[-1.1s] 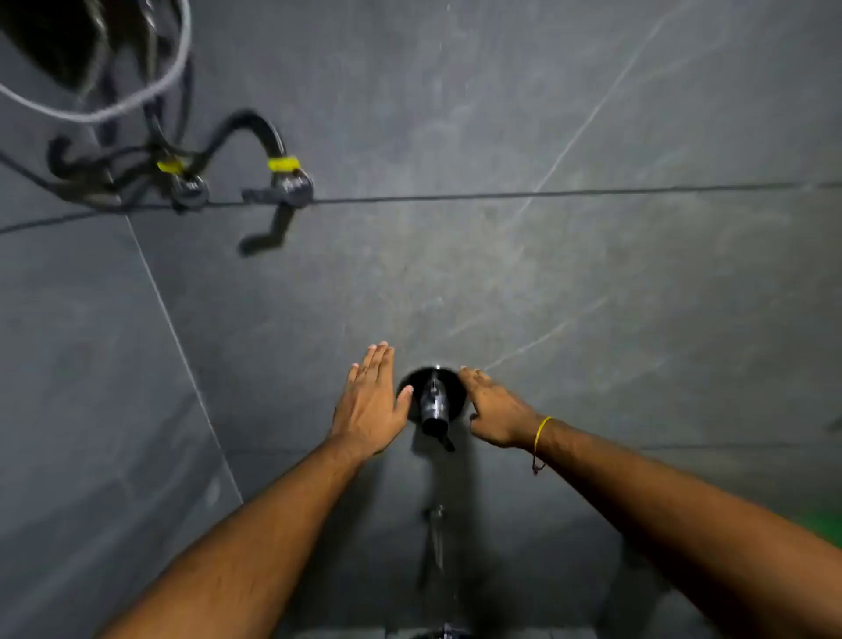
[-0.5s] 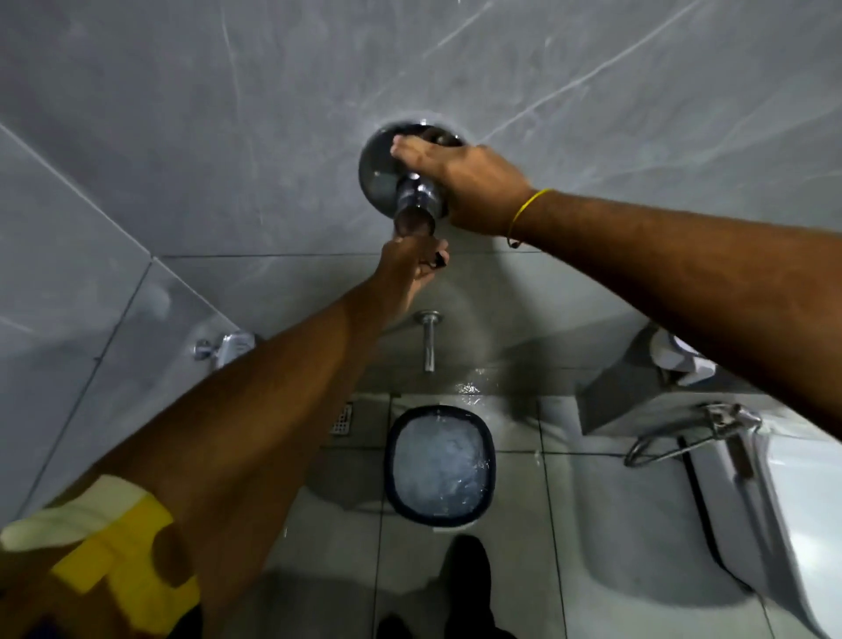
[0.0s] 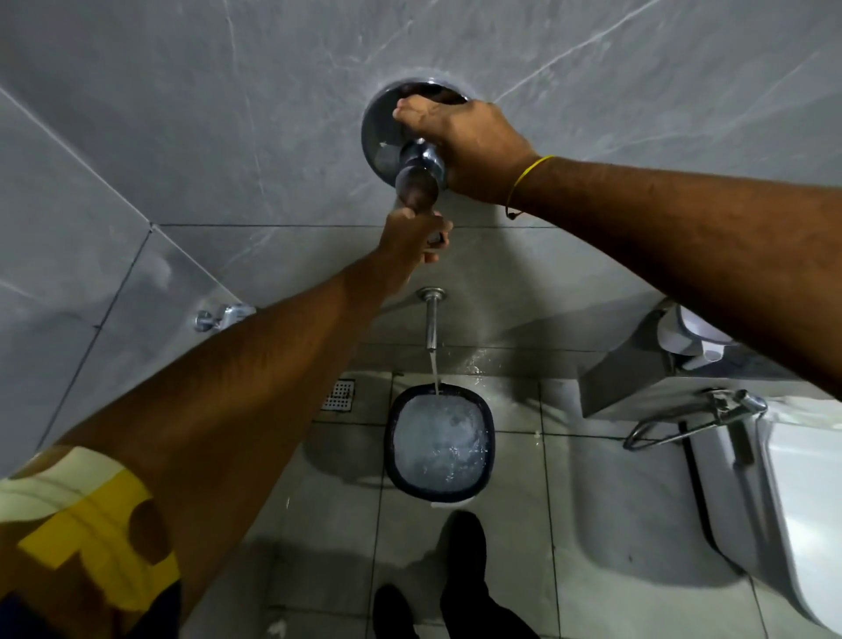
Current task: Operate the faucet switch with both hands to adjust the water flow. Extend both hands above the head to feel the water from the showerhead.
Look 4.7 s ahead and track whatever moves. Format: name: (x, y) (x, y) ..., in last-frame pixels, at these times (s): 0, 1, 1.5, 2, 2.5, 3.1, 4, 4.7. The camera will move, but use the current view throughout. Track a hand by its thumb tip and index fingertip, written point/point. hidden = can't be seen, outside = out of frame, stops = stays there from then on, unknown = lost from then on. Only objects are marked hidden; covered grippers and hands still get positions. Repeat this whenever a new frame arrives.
chrome faucet mixer handle: (418, 187) (418, 185) (418, 185) (419, 185) (417, 185) (403, 179) stops
left hand: (449, 226)/(443, 221) (439, 226)/(435, 219) (440, 233)/(439, 222) (441, 234)/(438, 223) (439, 235)/(439, 236) (296, 186)/(274, 143) unknown
right hand: (422, 159)/(396, 109) (420, 152)/(400, 115) (417, 149)/(399, 116) (430, 144)/(420, 119) (420, 116)/(423, 110) (458, 147)/(454, 105) unknown

